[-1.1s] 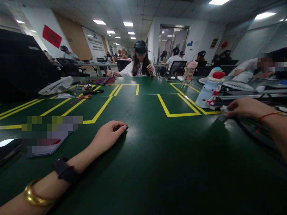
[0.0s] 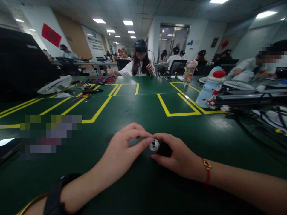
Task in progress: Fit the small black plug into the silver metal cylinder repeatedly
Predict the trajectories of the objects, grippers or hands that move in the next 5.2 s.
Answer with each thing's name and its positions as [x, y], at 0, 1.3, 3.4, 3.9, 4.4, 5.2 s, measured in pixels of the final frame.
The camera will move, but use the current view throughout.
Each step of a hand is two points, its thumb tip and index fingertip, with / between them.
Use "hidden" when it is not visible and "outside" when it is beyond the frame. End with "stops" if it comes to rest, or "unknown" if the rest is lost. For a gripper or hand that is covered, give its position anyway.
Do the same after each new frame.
silver metal cylinder: [154, 147] [225, 115] [223, 115] [166, 132] [153, 147] [182, 121]
small black plug: [154, 143] [150, 150] hidden hidden [153, 143] [150, 150]
left hand: [152, 139]/[154, 140] [126, 123]/[127, 124] [126, 124]/[127, 125] [127, 123]/[127, 125] [148, 138]/[151, 136] [141, 137]/[143, 133]
right hand: [156, 158]/[152, 140] [174, 128]/[171, 119] [218, 111]/[227, 110] [174, 138]/[169, 125] [155, 160]/[151, 137] [178, 127]/[180, 120]

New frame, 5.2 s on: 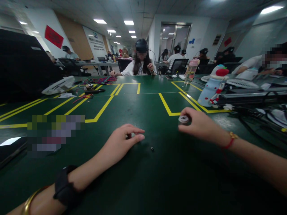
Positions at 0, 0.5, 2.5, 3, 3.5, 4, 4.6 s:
silver metal cylinder: [184, 121] [221, 116] [223, 114] [223, 113] [158, 143] [156, 144] [156, 144]
left hand: [144, 136]/[145, 133] [131, 123]/[131, 125] [131, 125]/[131, 126] [131, 125]/[132, 126] [131, 125]/[132, 126] [156, 139]/[160, 135] [155, 139]/[160, 138]
right hand: [180, 126]/[182, 120] [206, 108]/[214, 104] [225, 108]/[232, 107] [223, 115]/[227, 109] [164, 146]/[157, 133] [158, 154]/[155, 137] [158, 155]/[153, 138]

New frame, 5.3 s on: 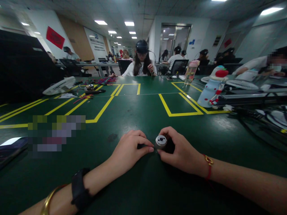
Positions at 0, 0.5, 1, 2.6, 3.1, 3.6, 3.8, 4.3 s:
silver metal cylinder: [161, 143] [204, 113] [226, 117] [228, 116] [228, 116] [228, 116] [223, 115] [157, 141]
left hand: [153, 149]/[154, 148] [122, 128]/[123, 127] [121, 129]/[125, 130] [121, 130]/[126, 129] [121, 126]/[123, 125] stops
right hand: [161, 152]/[158, 137] [201, 113]/[206, 110] [215, 111]/[222, 107] [234, 109]/[235, 110] unknown

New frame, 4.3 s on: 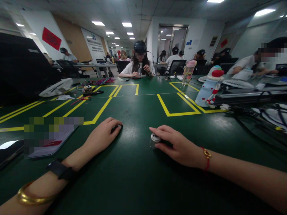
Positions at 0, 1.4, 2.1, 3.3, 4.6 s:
silver metal cylinder: [155, 141] [158, 141] [220, 117] [222, 114] [214, 111]
left hand: [122, 127]/[123, 126] [149, 143]/[153, 143] [126, 123]/[126, 124] stops
right hand: [160, 145]/[150, 128] [159, 150]/[154, 134] [206, 110]/[213, 105] [223, 104]/[225, 102] [211, 109]/[213, 105]

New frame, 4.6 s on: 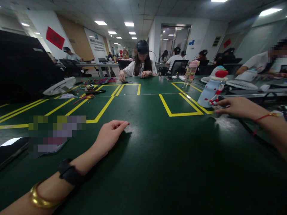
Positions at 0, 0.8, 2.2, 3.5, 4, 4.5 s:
silver metal cylinder: [217, 112] [157, 144] hidden [222, 115] [221, 115] [162, 134]
small black plug: hidden [157, 140] [154, 149] hidden hidden hidden
left hand: [129, 123]/[129, 124] [154, 138]/[157, 135] [125, 121]/[124, 122] stops
right hand: [214, 109]/[216, 105] [158, 156]/[155, 134] unknown

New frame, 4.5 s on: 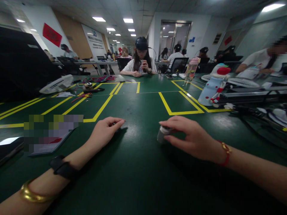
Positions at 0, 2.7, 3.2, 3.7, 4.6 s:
silver metal cylinder: [163, 134] [224, 114] [224, 114] [207, 122] [156, 144]

